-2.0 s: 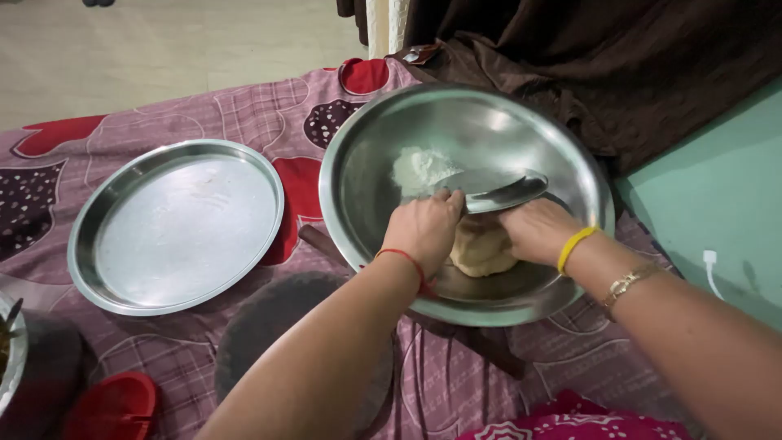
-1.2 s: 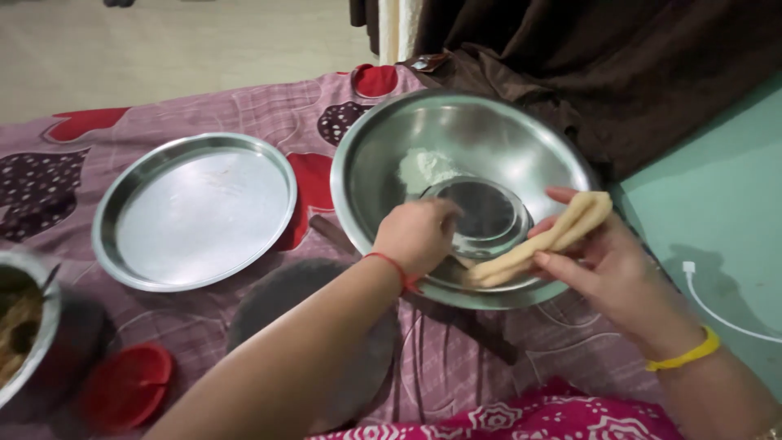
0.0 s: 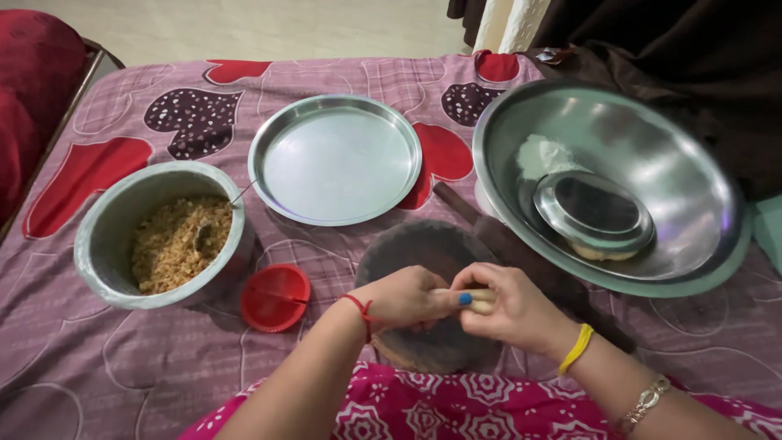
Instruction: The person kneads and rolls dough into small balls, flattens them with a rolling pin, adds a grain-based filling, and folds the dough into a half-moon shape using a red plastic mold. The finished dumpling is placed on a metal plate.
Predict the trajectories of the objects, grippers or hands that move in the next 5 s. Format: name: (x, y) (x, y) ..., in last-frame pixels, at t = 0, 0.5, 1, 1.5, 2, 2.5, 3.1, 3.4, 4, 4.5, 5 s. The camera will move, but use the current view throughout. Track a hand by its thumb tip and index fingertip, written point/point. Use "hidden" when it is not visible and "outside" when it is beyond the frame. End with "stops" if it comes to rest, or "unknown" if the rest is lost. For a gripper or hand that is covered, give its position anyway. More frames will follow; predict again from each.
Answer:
long strip of dough: (462, 298) (469, 286) (396, 241) (405, 262) (435, 276) (454, 281) (504, 291) (504, 286) (534, 235) (584, 227) (527, 242)
small dough piece: hidden hidden hidden hidden hidden hidden hidden hidden (658, 192) (679, 202) (654, 198)
left hand: (467, 299)/(447, 322) (473, 288)/(459, 312) (409, 228)/(408, 239) (427, 248)/(431, 238) (456, 269)/(449, 250) (472, 282)/(475, 272) (497, 288)/(500, 290) (504, 291)/(498, 289) (548, 210)/(549, 206) (616, 206)/(614, 200) (549, 220)/(562, 218)
right hand: (463, 316)/(457, 296) (474, 295)/(470, 284) (525, 260)/(528, 256) (508, 251)/(501, 260) (538, 240)/(508, 257) (515, 269)/(508, 259) (554, 302)/(537, 272) (546, 289)/(538, 269) (666, 181)/(640, 168) (648, 189)/(623, 184) (670, 157)/(646, 180)

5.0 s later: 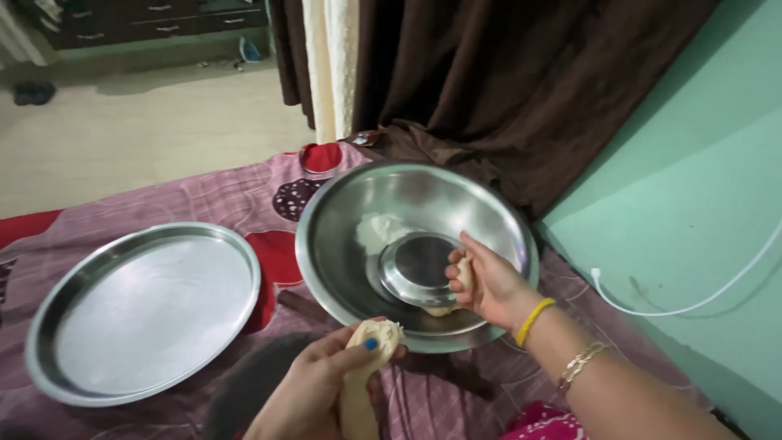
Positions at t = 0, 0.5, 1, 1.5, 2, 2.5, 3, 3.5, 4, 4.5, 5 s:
long strip of dough: (364, 373) (355, 400) outside outside outside outside outside outside outside (234, 389) (296, 396)
small dough piece: (466, 274) (422, 301) (367, 334) stops
small dough piece: hidden hidden hidden hidden outside (360, 372) (351, 313) stops
small dough piece: hidden hidden hidden hidden hidden hidden hidden hidden (367, 433) (424, 349) hidden
left hand: (375, 344)/(392, 330) (359, 379)/(377, 365) (360, 421)/(375, 428) outside outside outside/(329, 417) outside/(318, 393) outside outside (211, 343)/(245, 334) (305, 373)/(322, 351)
right hand: (464, 234)/(455, 258) (424, 243)/(424, 275) outside/(339, 398) outside (351, 423)/(358, 431) (424, 257)/(421, 284) outside/(319, 391) outside outside (397, 338)/(397, 355) (413, 234)/(424, 270)

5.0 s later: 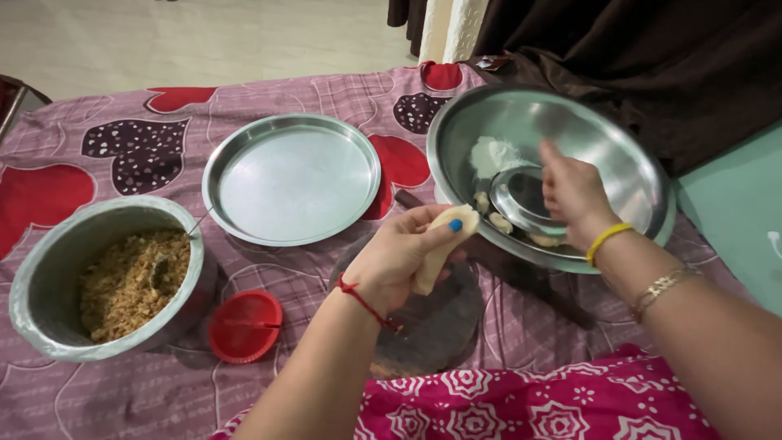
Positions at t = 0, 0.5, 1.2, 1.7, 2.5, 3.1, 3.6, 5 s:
long strip of dough: (440, 244) (459, 268) (461, 267) (446, 280) (463, 284) (475, 291) (459, 271) (509, 250)
small dough piece: hidden hidden (500, 264) (539, 232) hidden hidden hidden hidden
small dough piece: hidden hidden hidden hidden hidden (496, 293) (536, 238) hidden
left hand: (456, 224)/(465, 216) (474, 263)/(478, 256) (476, 272)/(474, 276) (461, 268)/(472, 266) (463, 283)/(471, 276) (475, 288)/(478, 289) (461, 265)/(470, 262) (505, 249)/(505, 251)
right hand: (556, 142)/(556, 181) (478, 298)/(452, 251) (490, 277)/(481, 264) (532, 185)/(522, 200) (522, 232)/(514, 218) (481, 307)/(474, 281) (533, 241)/(518, 241) (520, 269)/(504, 238)

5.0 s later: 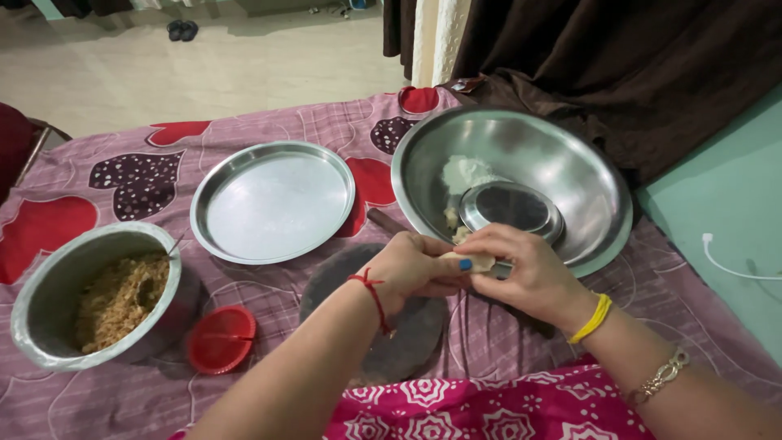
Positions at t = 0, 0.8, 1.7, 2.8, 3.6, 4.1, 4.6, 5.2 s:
round dough portion: hidden (575, 236) (457, 308) hidden hidden hidden hidden hidden
left hand: (464, 261)/(468, 263) (446, 170)/(449, 198) (429, 247)/(481, 243) (342, 342)/(328, 212) (341, 207)/(400, 170) (384, 218)/(387, 173) (293, 285)/(317, 194) (314, 257)/(349, 198)
right hand: (474, 279)/(459, 250) (587, 186)/(577, 233) (525, 210)/(488, 217) (352, 359)/(316, 212) (357, 285)/(342, 166) (436, 235)/(432, 198) (307, 294)/(305, 195) (300, 417)/(270, 243)

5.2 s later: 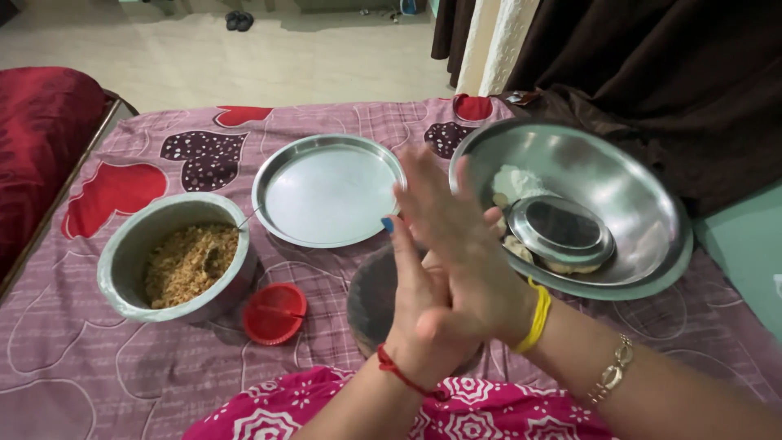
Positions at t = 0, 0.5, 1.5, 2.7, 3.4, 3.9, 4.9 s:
dark wooden rolling pin: (532, 284) (532, 284) (532, 284) (532, 284) (532, 284) (503, 306) (410, 299)
round dough portion: hidden (436, 316) hidden hidden hidden hidden (416, 288)
left hand: (403, 238)/(429, 189) (356, 227)/(475, 203) (354, 273)/(423, 213) (387, 318)/(435, 294) (396, 273)/(400, 268) (427, 344)/(421, 287) (388, 322)/(358, 274)
right hand: (405, 377)/(380, 218) (580, 194)/(483, 110) (412, 400)/(361, 244) (350, 392)/(304, 290) (487, 317)/(479, 292) (535, 336)/(525, 275) (459, 294)/(477, 299)

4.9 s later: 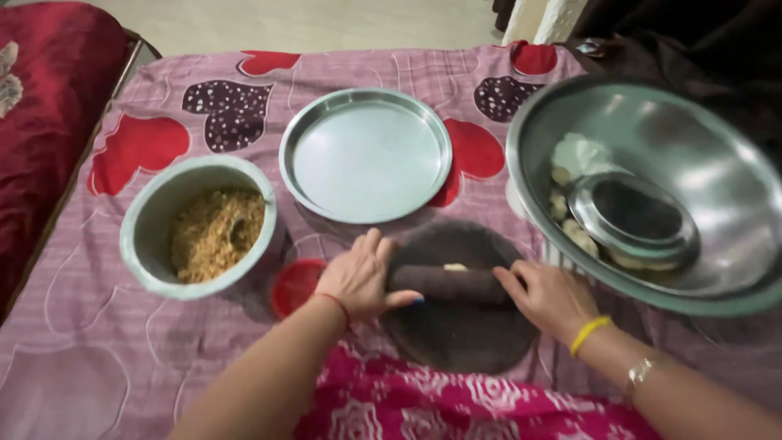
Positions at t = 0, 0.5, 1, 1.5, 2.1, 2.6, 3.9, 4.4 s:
dark wooden rolling pin: (450, 285) (423, 207) (428, 181) (438, 220) (430, 323) (443, 325) (429, 255) hidden
round dough portion: (455, 268) (455, 268) (455, 268) (455, 268) (456, 290) (473, 296) (591, 129) (589, 153)
left hand: (419, 297)/(391, 244) (418, 263)/(392, 207) (421, 260)/(395, 201) (434, 297)/(405, 252) (386, 358)/(393, 316) (395, 363)/(404, 320) (399, 310)/(415, 302) (386, 323)/(398, 318)
right hand: (498, 273)/(517, 280) (478, 281)/(485, 228) (482, 276)/(491, 218) (488, 302)/(502, 236) (465, 286)/(468, 276) (488, 308)/(482, 281) (602, 140)/(605, 138) (597, 143)/(602, 142)

